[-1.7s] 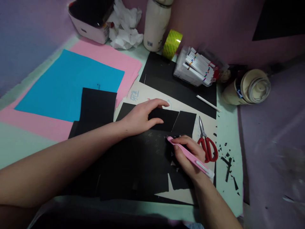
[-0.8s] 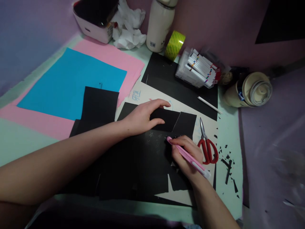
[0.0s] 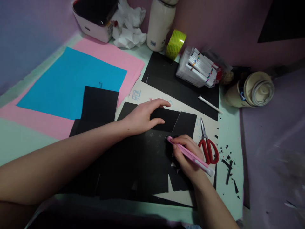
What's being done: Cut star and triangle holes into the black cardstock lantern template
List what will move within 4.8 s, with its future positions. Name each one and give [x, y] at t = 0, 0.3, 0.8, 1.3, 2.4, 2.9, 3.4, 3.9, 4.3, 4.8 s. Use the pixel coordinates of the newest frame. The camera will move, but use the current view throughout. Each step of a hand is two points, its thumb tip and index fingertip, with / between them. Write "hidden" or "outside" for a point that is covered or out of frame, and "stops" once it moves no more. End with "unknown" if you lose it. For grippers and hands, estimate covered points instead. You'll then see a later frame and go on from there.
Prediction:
pink craft knife: [191, 156] [191, 155] [193, 152] [195, 153] [193, 153] [192, 153] [194, 152] [195, 152] [194, 152] [198, 150]
left hand: [163, 120]/[169, 107] [163, 120]/[170, 107] [162, 125]/[174, 99] [160, 123]/[175, 97] stops
right hand: [174, 146]/[171, 143] [174, 145]/[171, 142] [177, 144]/[178, 142] [179, 144]/[181, 143] [177, 144]/[178, 143] [176, 144]/[177, 143] [178, 143]/[180, 143] [180, 142]/[181, 143] [177, 143]/[178, 143] [182, 140]/[183, 138]

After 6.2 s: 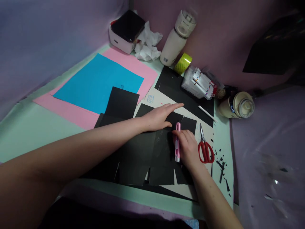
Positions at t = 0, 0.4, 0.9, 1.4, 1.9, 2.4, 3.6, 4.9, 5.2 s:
pink craft knife: [178, 142] [178, 144] [203, 140] [223, 141] [213, 137] [222, 140] [199, 149] [197, 143] [196, 144]
left hand: [168, 124]/[184, 106] [169, 124]/[184, 106] [170, 125]/[184, 106] [173, 124]/[185, 100] [176, 124]/[186, 98] [176, 115]/[173, 91] [173, 125]/[175, 123] [173, 125]/[176, 120] [173, 124]/[176, 120]
right hand: [175, 137]/[172, 133] [175, 138]/[172, 136] [196, 133]/[198, 132] [215, 131]/[219, 129] [201, 130]/[207, 128] [210, 131]/[218, 130] [186, 141]/[182, 142] [188, 141]/[184, 139] [187, 140]/[183, 139]

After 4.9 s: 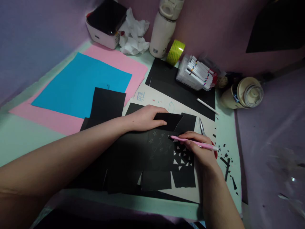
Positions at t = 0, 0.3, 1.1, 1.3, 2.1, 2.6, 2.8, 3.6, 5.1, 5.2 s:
pink craft knife: [194, 142] [194, 143] [194, 144] [194, 144] [202, 142] [193, 156] [192, 156] [189, 161] stops
left hand: [166, 123]/[170, 118] [166, 123]/[170, 118] [167, 123]/[169, 119] [166, 123]/[169, 119] [166, 123]/[169, 119] [166, 123]/[170, 118] [166, 123]/[171, 118] [166, 138]/[170, 133] [164, 145]/[172, 131] [164, 145]/[172, 131]
right hand: [184, 140]/[180, 138] [183, 139]/[179, 138] [183, 141]/[179, 139] [184, 140]/[180, 139] [189, 138]/[189, 135] [179, 143]/[181, 145] [178, 143]/[180, 146] [177, 145]/[174, 144] [172, 142]/[173, 144] [173, 142]/[173, 145]

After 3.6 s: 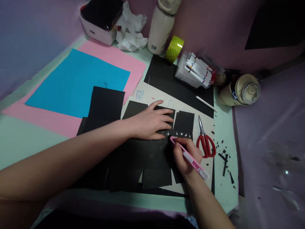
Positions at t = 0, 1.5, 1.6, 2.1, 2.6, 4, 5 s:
left hand: [166, 136]/[170, 131] [164, 143]/[172, 129] stops

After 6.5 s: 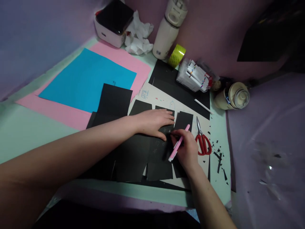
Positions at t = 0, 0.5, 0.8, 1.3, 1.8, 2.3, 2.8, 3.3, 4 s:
pink craft knife: [179, 143] [173, 141] [193, 132] [197, 135] [197, 129] [214, 142] [222, 146] [215, 148] [198, 158]
left hand: [166, 140]/[175, 125] [165, 139]/[174, 127] [166, 140]/[175, 126] [167, 138]/[177, 122] [168, 119]/[176, 108] [176, 116]/[182, 96] [168, 128]/[172, 95] [164, 126]/[161, 87] [162, 125]/[164, 91]
right hand: [173, 136]/[173, 134] [171, 135]/[168, 136] [187, 129]/[187, 128] [192, 129]/[200, 127] [191, 126]/[200, 125] [205, 133]/[211, 133] [209, 136]/[217, 136] [205, 137]/[212, 137] [189, 149]/[189, 144]

